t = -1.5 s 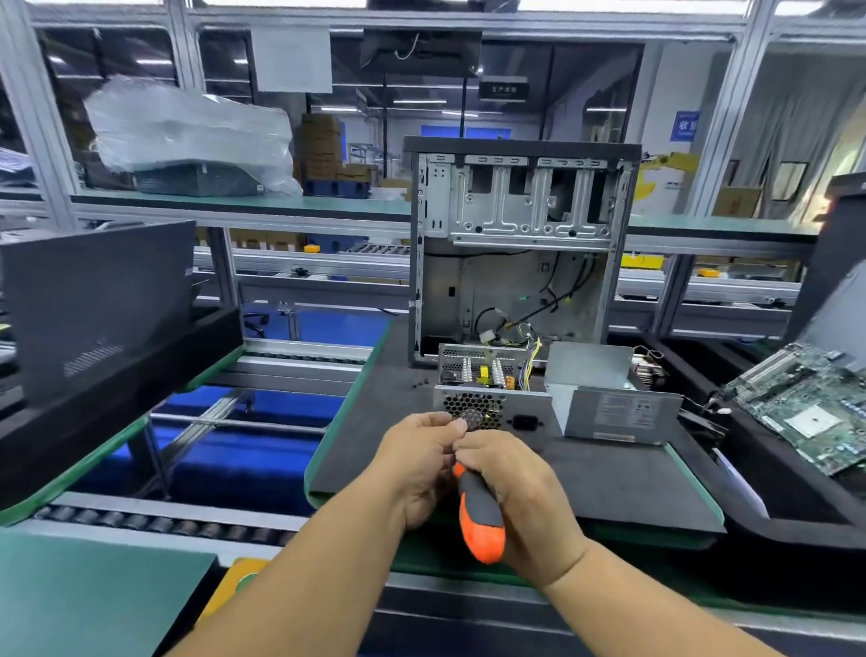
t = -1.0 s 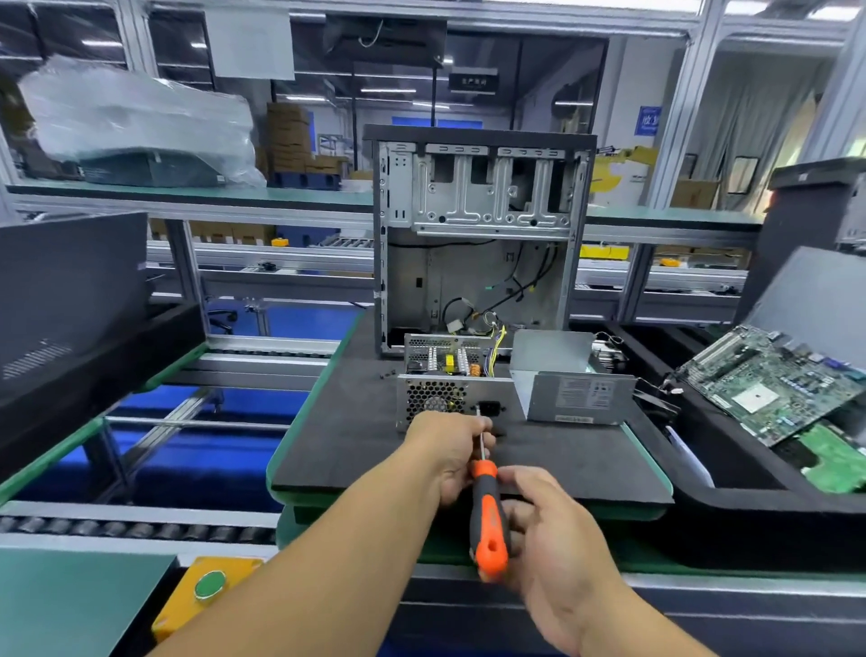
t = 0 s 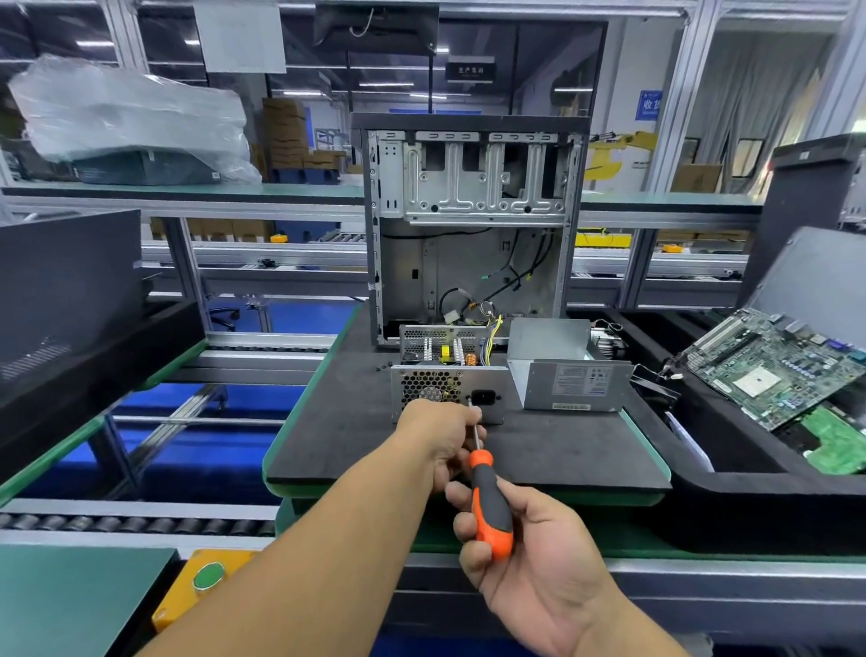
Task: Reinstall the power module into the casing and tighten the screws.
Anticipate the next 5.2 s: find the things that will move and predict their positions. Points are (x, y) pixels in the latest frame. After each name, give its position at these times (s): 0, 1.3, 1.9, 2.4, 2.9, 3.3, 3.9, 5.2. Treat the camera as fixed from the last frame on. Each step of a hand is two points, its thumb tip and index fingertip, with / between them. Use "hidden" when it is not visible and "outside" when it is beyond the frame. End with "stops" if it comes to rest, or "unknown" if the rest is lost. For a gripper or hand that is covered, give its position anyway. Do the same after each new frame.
orange and black screwdriver: (486, 485) (482, 481) (478, 479) (489, 488) (495, 489) (480, 480) (487, 488) (533, 487)
left hand: (475, 416)/(478, 424) (476, 411)/(483, 426) (480, 408)/(482, 425) (469, 415)/(487, 423) (467, 421)/(488, 421) (471, 418)/(479, 419) (465, 424)/(483, 424) (494, 418)/(508, 416)
right hand: (487, 482)/(447, 473) (465, 492)/(483, 480) (462, 486)/(464, 493) (485, 487)/(445, 514) (503, 496)/(465, 487) (512, 482)/(476, 485) (500, 491)/(472, 467) (548, 501)/(524, 465)

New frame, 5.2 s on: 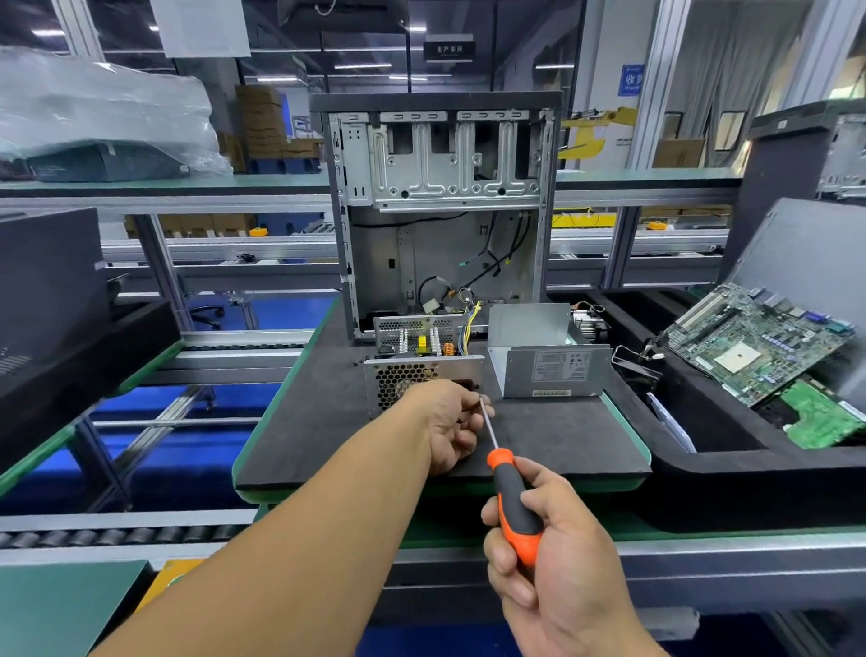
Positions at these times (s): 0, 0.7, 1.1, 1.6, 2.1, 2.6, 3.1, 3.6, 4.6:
orange and black screwdriver: (507, 480) (509, 468) (501, 461) (518, 458) (517, 454) (508, 439) (528, 452) (515, 456) (511, 453)
left hand: (472, 408)/(485, 406) (484, 398)/(486, 404) (493, 399)/(494, 407) (492, 331)/(457, 349) (494, 338)/(460, 365) (491, 382)/(484, 410) (492, 402)/(519, 410) (488, 408)/(502, 408) (488, 402)/(499, 407)
right hand: (523, 493)/(498, 458) (525, 478)/(497, 444) (484, 468)/(499, 433) (534, 460)/(500, 440) (506, 469)/(511, 428) (503, 490)/(498, 455) (558, 457)/(524, 465) (517, 477)/(542, 444) (547, 473)/(529, 443)

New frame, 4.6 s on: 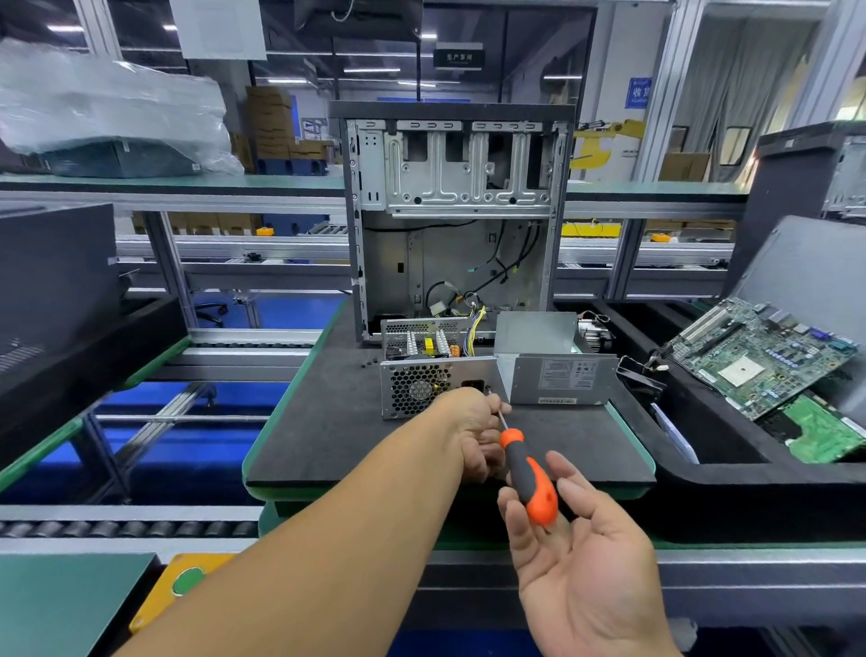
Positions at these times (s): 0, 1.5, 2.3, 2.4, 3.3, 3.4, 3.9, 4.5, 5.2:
orange and black screwdriver: (520, 458) (528, 471) (559, 381) (559, 363) (545, 364) (546, 364) (546, 365) (537, 356) (527, 400)
left hand: (495, 407)/(506, 413) (476, 398)/(497, 408) (325, 355)/(339, 340) (341, 351)/(359, 338) (345, 351)/(374, 337) (346, 350)/(375, 337) (366, 354)/(375, 361) (397, 369)/(399, 347) (454, 401)/(427, 383)
right hand: (556, 479)/(538, 448) (553, 506)/(526, 455) (582, 430)/(567, 381) (573, 410)/(565, 360) (559, 409)/(550, 367) (559, 409)/(550, 367) (559, 409)/(551, 366) (541, 408)/(533, 363) (537, 440)/(535, 394)

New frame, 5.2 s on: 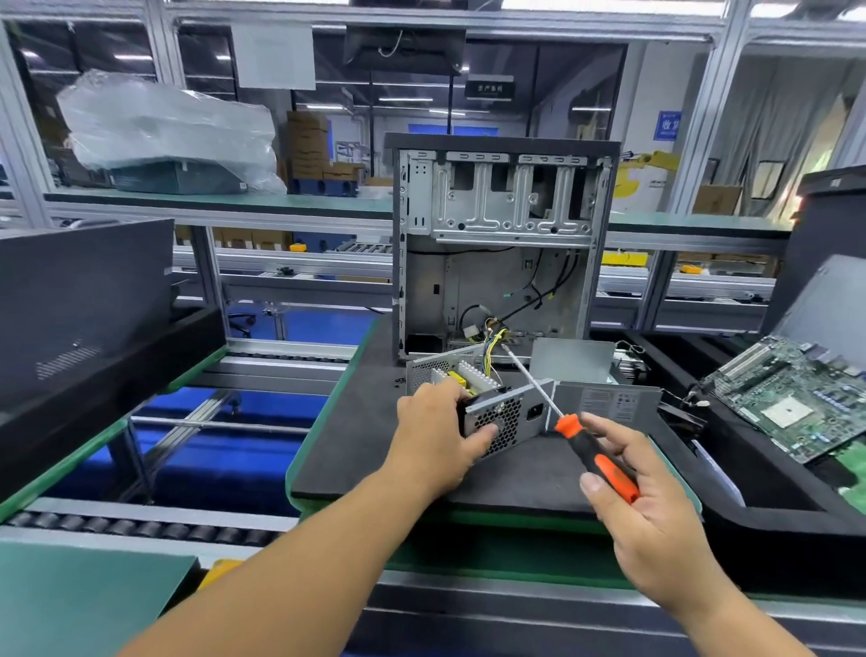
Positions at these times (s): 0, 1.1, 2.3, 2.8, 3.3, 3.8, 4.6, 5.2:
orange and black screwdriver: (574, 429) (605, 443) (611, 422) (622, 420) (619, 425) (624, 419) (628, 426) (648, 441)
left hand: (495, 425)/(468, 405) (493, 414)/(490, 374) (503, 393)/(517, 384) (503, 390)/(523, 378) (506, 389)/(523, 378) (503, 389)/(524, 379) (507, 382)/(519, 388) (520, 324)/(522, 335)
right hand: (583, 471)/(582, 423) (625, 471)/(604, 438) (633, 449)/(619, 427) (643, 442)/(668, 416) (668, 416)/(660, 411) (658, 443)/(678, 393) (642, 454)/(650, 419) (688, 458)/(686, 447)

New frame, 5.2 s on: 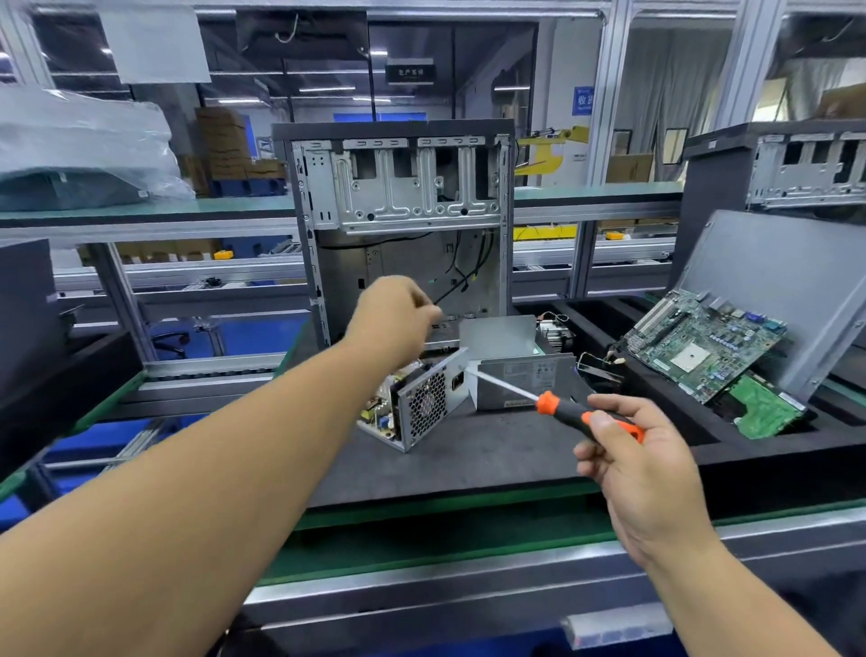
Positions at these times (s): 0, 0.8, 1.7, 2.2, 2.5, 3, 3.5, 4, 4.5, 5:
orange and black screwdriver: (558, 406) (509, 426) (506, 428) (502, 430) (493, 436) (503, 441) (499, 441) (505, 427) (499, 435) (501, 426)
left hand: (433, 310)/(434, 320) (419, 400)/(416, 377) (417, 397)/(417, 381) (420, 396)/(417, 379) (419, 396)/(417, 377) (416, 396)/(416, 377) (418, 396)/(415, 376) (421, 396)/(415, 377) (412, 399)/(415, 381) (405, 398)/(410, 395)
right hand: (594, 416)/(589, 407) (542, 432)/(537, 423) (541, 434)/(536, 425) (532, 450)/(527, 435) (524, 466)/(513, 443) (550, 427)/(525, 451) (544, 425)/(535, 420) (535, 454)/(540, 421) (540, 415)/(534, 412) (531, 464)/(526, 427)

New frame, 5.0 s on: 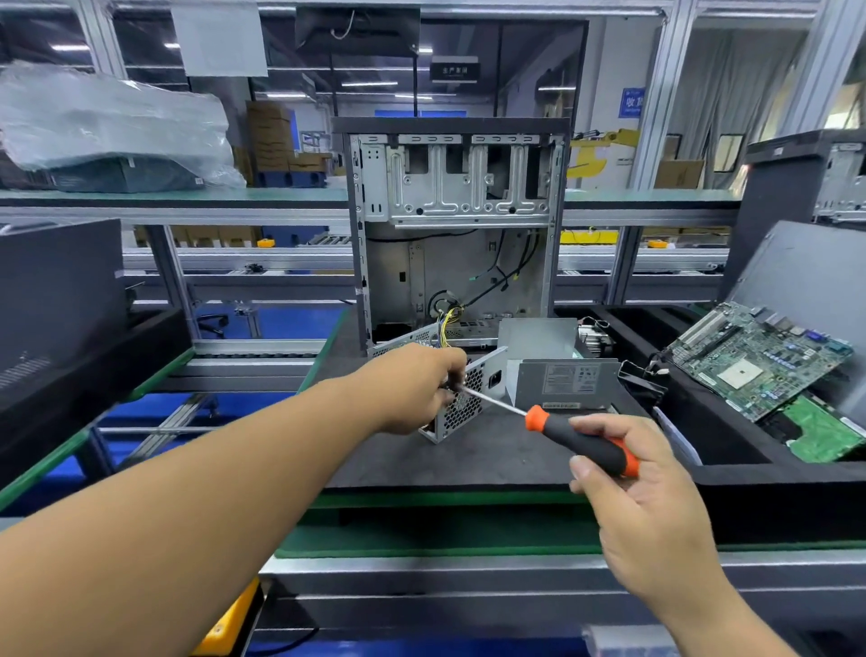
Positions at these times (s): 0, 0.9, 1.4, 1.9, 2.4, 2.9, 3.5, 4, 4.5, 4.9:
orange and black screwdriver: (548, 424) (567, 425) (542, 472) (536, 472) (534, 474) (534, 473) (525, 472) (533, 471) (533, 467) (532, 443)
left hand: (448, 390)/(454, 387) (478, 374)/(469, 369) (383, 397)/(411, 383) (436, 405)/(425, 425) (441, 393)/(416, 426) stops
right hand: (576, 465)/(576, 427) (595, 462)/(597, 431) (570, 492)/(568, 467) (565, 498)/(561, 471) (563, 495)/(557, 469) (563, 496)/(557, 474) (552, 490)/(550, 470) (572, 455)/(562, 465) (570, 479)/(562, 459) (564, 462)/(567, 440)

